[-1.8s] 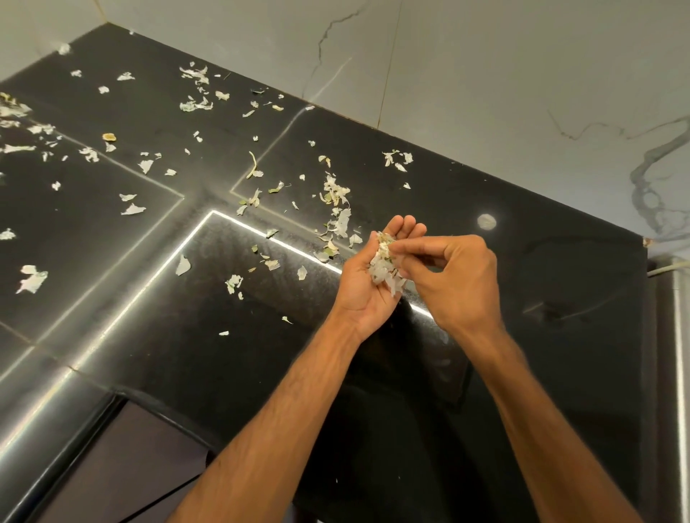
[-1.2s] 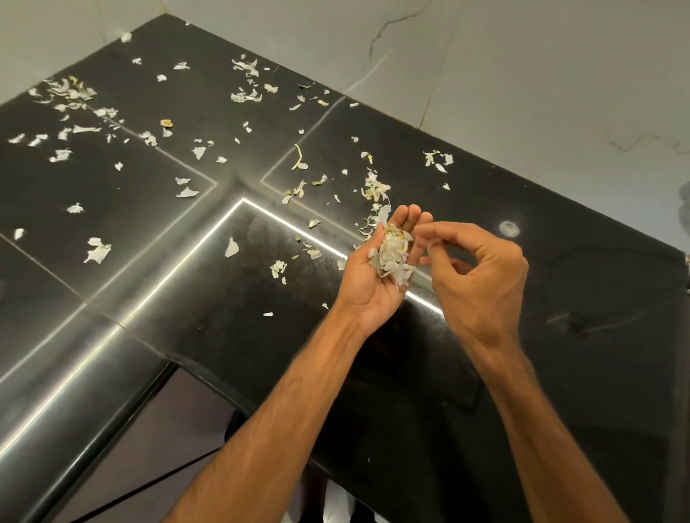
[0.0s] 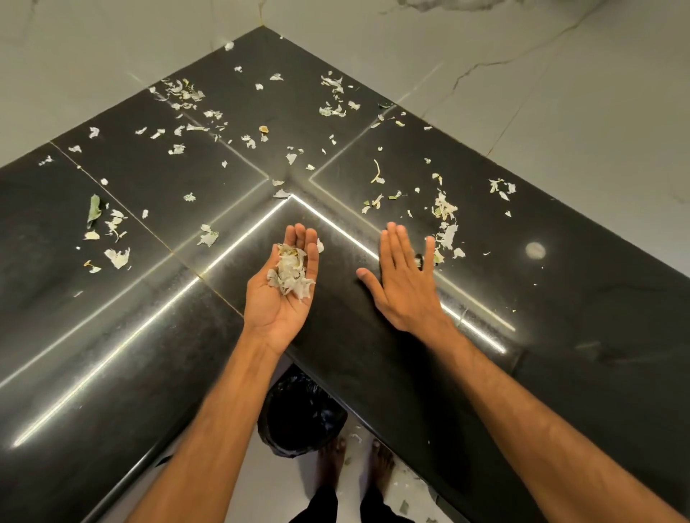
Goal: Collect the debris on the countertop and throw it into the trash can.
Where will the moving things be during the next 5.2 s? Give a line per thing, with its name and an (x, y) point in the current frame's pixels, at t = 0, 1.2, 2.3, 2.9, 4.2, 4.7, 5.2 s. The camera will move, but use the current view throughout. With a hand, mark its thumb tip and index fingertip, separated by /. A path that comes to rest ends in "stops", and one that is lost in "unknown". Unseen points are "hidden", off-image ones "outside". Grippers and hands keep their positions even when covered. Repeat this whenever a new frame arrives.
handful of white vegetable peels: (290, 272) (337, 269) (383, 250) (388, 256) stops
small pile of white peel flakes: (444, 221) (444, 221) (443, 224) (444, 233) (458, 232) (451, 247) (444, 255)
left hand: (288, 246)/(301, 229) (335, 248)/(350, 232) (382, 233)/(397, 220) (384, 236)/(403, 223) stops
right hand: (363, 269)/(389, 234) (399, 284)/(433, 235) (459, 225)/(472, 197) (426, 233)/(427, 227) (442, 236)/(479, 197) (462, 269)/(446, 244) (469, 266)/(458, 266)

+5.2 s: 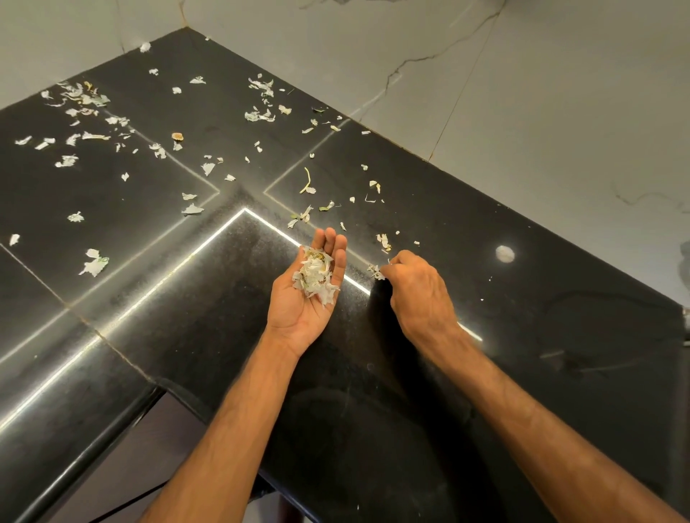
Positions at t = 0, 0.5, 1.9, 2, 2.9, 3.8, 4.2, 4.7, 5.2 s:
handful of white vegetable peels: (315, 275) (297, 281) (277, 267) (291, 263) (268, 266) (231, 285) (241, 282) (221, 296) (148, 355)
left hand: (310, 253)/(331, 238) (312, 250)/(335, 238) (315, 246)/(334, 230) (319, 247)/(336, 230) (297, 248)/(316, 230) (289, 258)/(309, 238) (291, 255)/(309, 236) (290, 266)/(308, 247) (272, 282)/(293, 263)
right hand: (407, 283)/(396, 284) (369, 256)/(373, 243) (338, 282)/(345, 221) (355, 269)/(358, 221) (336, 236)/(378, 212) (357, 282)/(354, 255) (318, 273)/(308, 256) (372, 292)/(363, 270) (378, 340)/(371, 337)

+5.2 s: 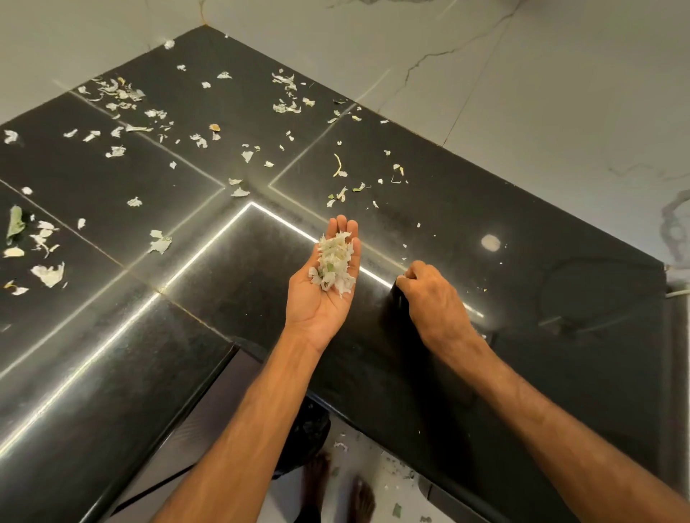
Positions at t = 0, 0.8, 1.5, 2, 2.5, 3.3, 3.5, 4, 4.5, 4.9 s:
handful of white vegetable peels: (333, 263) (245, 469) (272, 449) (275, 436) (275, 436) (275, 436) (275, 436) (275, 436) hidden hidden
left hand: (329, 250)/(346, 233) (235, 467)/(255, 437) (258, 449)/(272, 437) (250, 433)/(264, 425) (245, 464)/(257, 456) (277, 337)/(275, 322) (320, 338)/(310, 315) (324, 332)/(309, 302) (330, 309)/(301, 269) (356, 285)/(314, 245)
right hand: (418, 299)/(412, 297) (300, 509)/(302, 487) (279, 453)/(275, 443) (289, 460)/(284, 459) (289, 491)/(280, 468) (377, 394)/(386, 345) (374, 391)/(439, 342) (331, 318)/(393, 289) (351, 224)/(384, 198) (471, 241)/(509, 238)

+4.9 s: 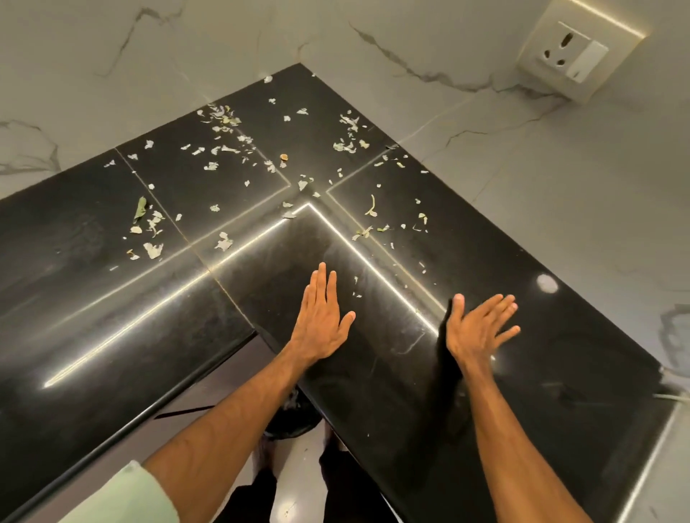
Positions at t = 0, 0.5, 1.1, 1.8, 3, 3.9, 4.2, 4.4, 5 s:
clump of peel scraps with thin stem: (371, 220) (371, 220) (371, 220) (371, 220) (371, 220) (371, 220) (371, 220) (377, 206) (369, 194)
left hand: (353, 311)/(329, 272) (366, 312)/(332, 272) (374, 232)/(369, 209) (352, 204)/(341, 188) (329, 180)/(314, 167) (322, 179)/(313, 171) (320, 177)/(312, 168) (320, 175)/(313, 167) (309, 190)/(300, 175)
right hand: (461, 298)/(502, 302) (412, 263)/(437, 248) (371, 259)/(420, 251) (411, 217)/(456, 217) (369, 165)/(375, 150) (359, 132)/(353, 133) (338, 159)/(330, 154) (348, 178)/(340, 185) (351, 210)/(341, 195)

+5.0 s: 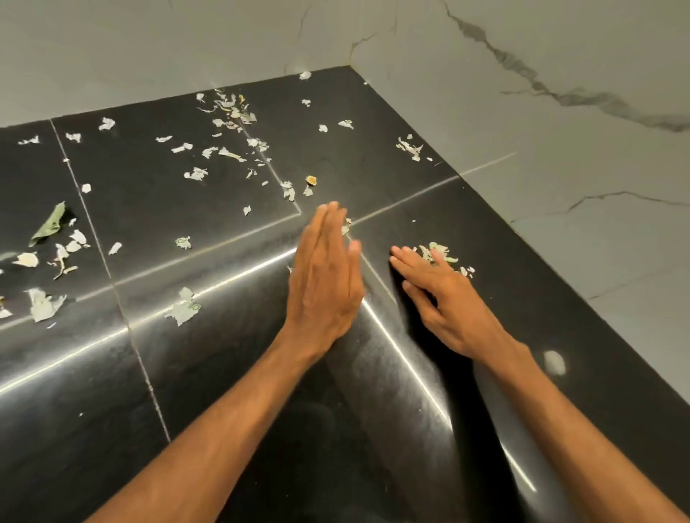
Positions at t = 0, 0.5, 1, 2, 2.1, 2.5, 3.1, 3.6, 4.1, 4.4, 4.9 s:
clump of peel scraps with thin stem: (440, 261) (444, 278) (457, 289) (456, 292) (469, 298) (460, 301) (443, 305) (397, 293) (391, 286) (394, 281) (403, 269)
left hand: (352, 242)/(337, 212) (384, 256)/(333, 217) (440, 293)/(454, 257) (385, 246)/(409, 246) (373, 246)/(404, 247) (379, 248)/(409, 251) (379, 257)/(415, 256) (384, 261)/(425, 262) (389, 258)/(412, 250) (398, 257)/(417, 247) (400, 244)/(422, 232)
right hand: (409, 283)/(395, 254) (482, 300)/(489, 272) (478, 275)/(488, 247) (429, 282)/(428, 278) (450, 285)/(449, 284) (447, 307)/(453, 276) (466, 316)/(454, 319) (397, 292)/(381, 270) (403, 290)/(388, 267) (406, 296)/(388, 249) (458, 265)/(444, 252)

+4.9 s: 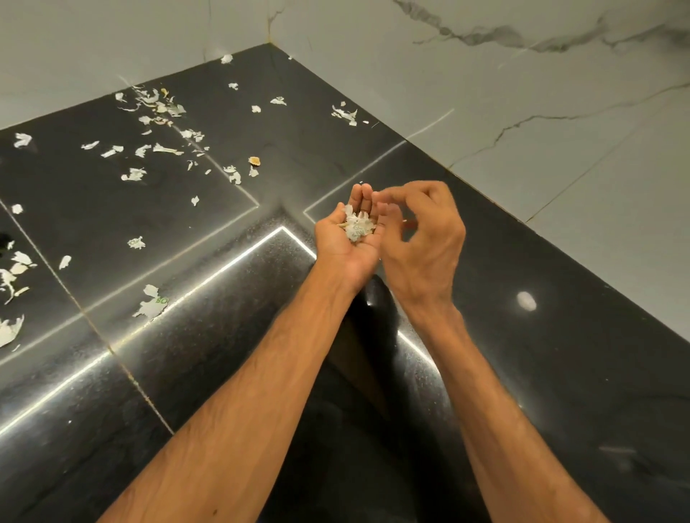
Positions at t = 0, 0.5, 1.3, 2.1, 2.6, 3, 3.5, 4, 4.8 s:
clump of peel scraps with thin stem: (357, 225) (354, 226) (326, 241) (326, 244) (324, 244) (327, 245) stops
left hand: (350, 203)/(367, 187) (348, 203)/(368, 189) (323, 220)/(342, 208) (321, 224)/(342, 212) stops
right hand: (400, 207)/(386, 197) (390, 248)/(447, 233) (389, 258)/(385, 229) (384, 284)/(449, 254) (370, 271)/(375, 227) (393, 288)/(383, 274) (392, 273)/(377, 274) (354, 226)/(352, 212) (371, 214)/(360, 205)

